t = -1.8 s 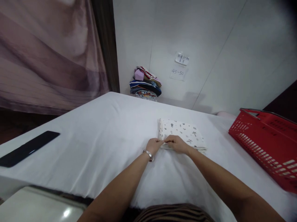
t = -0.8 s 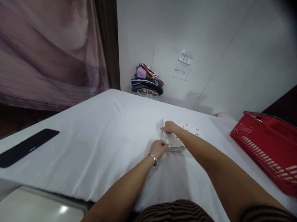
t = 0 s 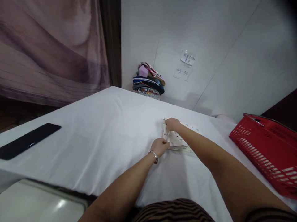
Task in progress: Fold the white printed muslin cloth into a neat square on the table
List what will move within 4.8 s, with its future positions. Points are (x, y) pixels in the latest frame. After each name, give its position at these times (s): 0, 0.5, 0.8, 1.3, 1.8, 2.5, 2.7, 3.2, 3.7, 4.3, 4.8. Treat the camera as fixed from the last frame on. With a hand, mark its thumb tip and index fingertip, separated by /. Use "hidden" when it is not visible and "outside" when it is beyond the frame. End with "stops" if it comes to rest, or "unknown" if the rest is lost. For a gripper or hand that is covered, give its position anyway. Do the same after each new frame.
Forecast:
left hand: (168, 143)/(168, 146) (169, 143)/(168, 146) (169, 143)/(168, 146) (168, 143)/(168, 146) (169, 143)/(168, 146) (168, 143)/(168, 145) (169, 143)/(169, 145) (169, 143)/(168, 145) (166, 145)/(168, 135) (167, 146)/(170, 138) (167, 146)/(169, 138)
right hand: (169, 128)/(167, 126) (168, 130)/(168, 128) (169, 128)/(169, 128) (168, 128)/(165, 125) (168, 130)/(166, 127) (168, 127)/(166, 125) (167, 128)/(167, 126) (166, 129)/(165, 125) (168, 128)/(168, 118) (165, 126)/(165, 118) (164, 122)/(163, 119)

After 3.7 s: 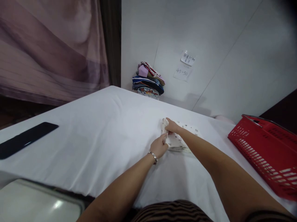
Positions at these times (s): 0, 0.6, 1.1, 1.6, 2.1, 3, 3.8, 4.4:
left hand: (165, 145)/(167, 135) (166, 146)/(169, 139) (166, 146)/(168, 138) (166, 145)/(167, 137) (165, 145)/(167, 137) (166, 146)/(168, 138) (165, 145)/(166, 139) (161, 130)/(162, 129)
right hand: (167, 129)/(167, 118) (164, 126)/(164, 118) (163, 122)/(162, 119) (160, 121)/(161, 118) (168, 121)/(167, 123) (162, 129)/(166, 131) (167, 128)/(167, 131) (171, 137)/(168, 132)

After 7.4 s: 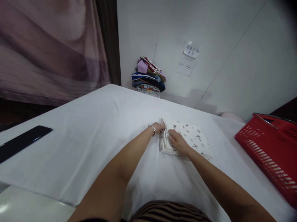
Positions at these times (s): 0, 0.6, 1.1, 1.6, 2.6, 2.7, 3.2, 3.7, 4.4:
left hand: (166, 128)/(162, 129) (166, 134)/(161, 135) (165, 137)/(160, 138) (164, 141)/(158, 142) (163, 133)/(161, 135) (163, 132)/(162, 133) (167, 129)/(162, 129) (166, 126)/(163, 127) (164, 121)/(162, 122)
right hand: (170, 137)/(168, 130) (168, 141)/(165, 135) (167, 143)/(164, 137) (167, 147)/(164, 142) (166, 151)/(164, 149) (166, 151)/(164, 149) (166, 152)/(162, 147) (167, 155)/(161, 146) (166, 157)/(161, 145)

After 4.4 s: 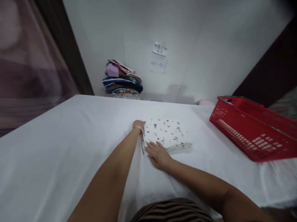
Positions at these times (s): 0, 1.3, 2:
left hand: (145, 123)/(144, 125) (150, 141)/(144, 135) (150, 141)/(141, 135)
right hand: (152, 159)/(145, 149) (186, 137)/(188, 139) (186, 136)/(186, 138)

